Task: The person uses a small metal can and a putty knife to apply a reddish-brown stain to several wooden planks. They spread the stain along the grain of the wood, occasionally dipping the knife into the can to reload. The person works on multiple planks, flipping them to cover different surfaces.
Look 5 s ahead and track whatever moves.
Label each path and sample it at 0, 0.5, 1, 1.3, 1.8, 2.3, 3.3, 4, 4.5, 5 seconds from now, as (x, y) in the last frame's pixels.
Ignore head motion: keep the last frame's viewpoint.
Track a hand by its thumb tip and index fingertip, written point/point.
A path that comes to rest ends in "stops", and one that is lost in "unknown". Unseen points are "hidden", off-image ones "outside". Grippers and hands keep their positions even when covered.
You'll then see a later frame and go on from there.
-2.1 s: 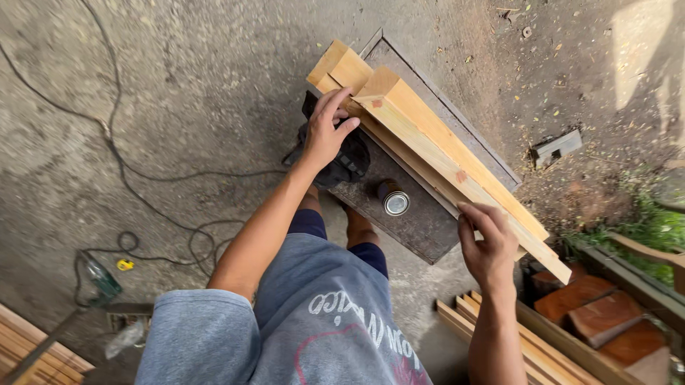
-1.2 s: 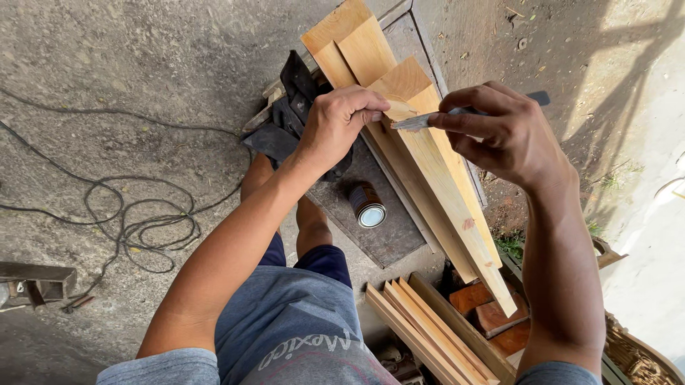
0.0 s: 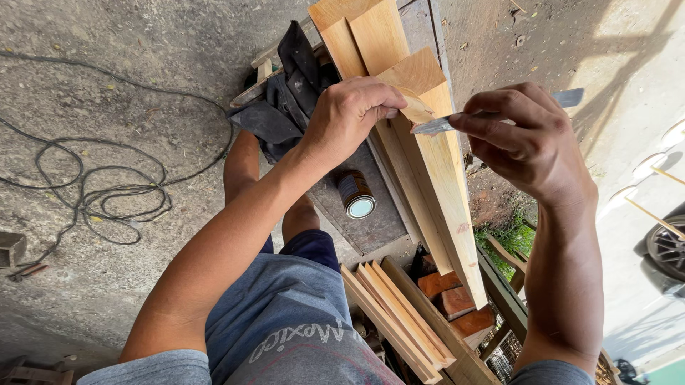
metal putty knife: (487, 113) (487, 118) (488, 113) (528, 108) (492, 294) (424, 290) (397, 214) (392, 211) (422, 249) (430, 245)
mitered wooden plank with reddish patches: (444, 197) (446, 197) (452, 200) (467, 203) (478, 231) (469, 261) (502, 317) (500, 306) (502, 305) (508, 307)
left hand: (392, 104)/(398, 101) (385, 100)/(395, 100) (391, 99)/(401, 99) (396, 105)/(403, 98) (388, 95)/(396, 92) (404, 140)/(408, 130) (414, 187)/(422, 184) (403, 181)/(413, 180) (407, 179)/(416, 176) (411, 179)/(420, 178)
right hand: (465, 129)/(459, 124) (464, 130)/(459, 123) (469, 122)/(460, 117) (495, 115)/(487, 109) (478, 287)/(513, 282) (418, 290)/(427, 288) (394, 213)/(401, 212) (388, 205)/(395, 202) (409, 255)/(437, 250) (418, 249)/(445, 243)

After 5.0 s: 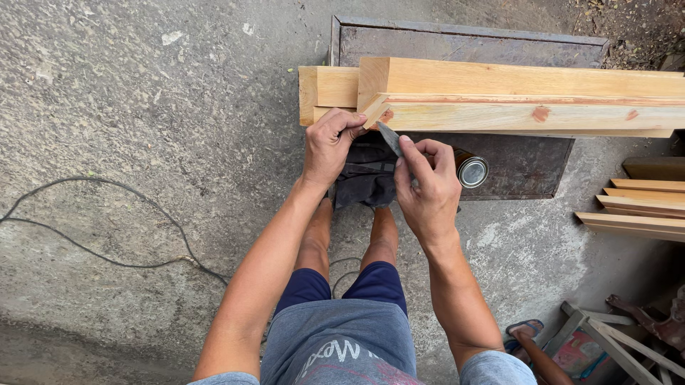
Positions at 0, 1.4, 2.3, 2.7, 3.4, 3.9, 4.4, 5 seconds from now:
metal putty knife: (399, 149) (386, 144) (402, 146) (417, 164) (408, 141) (399, 133) (485, 201) (631, 224)
mitered wooden plank with reddish patches: (551, 113) (544, 119) (545, 118) (541, 118) (540, 114) (543, 113) (555, 133) (555, 133)
left hand: (362, 124)/(364, 118) (362, 128)/(363, 120) (361, 127)/(361, 120) (360, 126)/(361, 119) (358, 125)/(358, 119) (358, 127)/(358, 120) (333, 146)/(328, 135) (383, 149)/(378, 150)
right hand: (400, 159)/(402, 136) (388, 143)/(390, 139) (397, 140)/(404, 138) (415, 166)/(422, 156) (406, 154)/(411, 133) (407, 150)/(411, 130) (480, 206)/(496, 192) (627, 209)/(620, 207)

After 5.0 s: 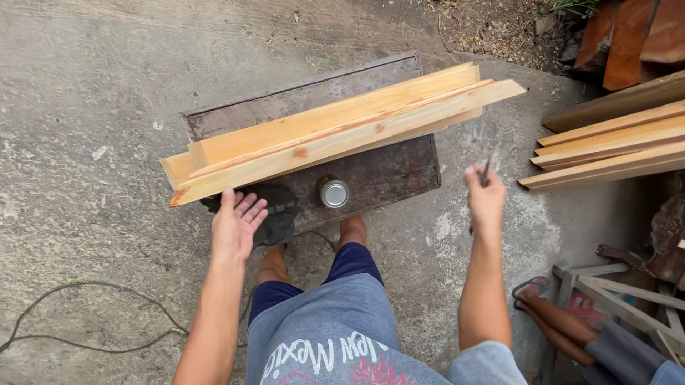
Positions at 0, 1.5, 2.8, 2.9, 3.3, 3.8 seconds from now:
metal putty knife: (484, 180) (500, 118) (488, 106) (486, 107) (464, 172) (421, 180)
mitered wooden plank with reddish patches: (342, 141) (346, 132) (340, 129) (332, 129) (334, 111) (334, 111)
left hand: (224, 189)/(240, 191) (201, 212)/(189, 215) (150, 167)/(149, 161) (147, 170)/(136, 166) (341, 185)/(326, 160) (359, 160)/(357, 124)
right hand: (471, 168)/(471, 168) (474, 108)/(479, 100) (464, 99)/(485, 73) (464, 99)/(482, 77) (450, 150)/(455, 144) (417, 182)/(414, 176)

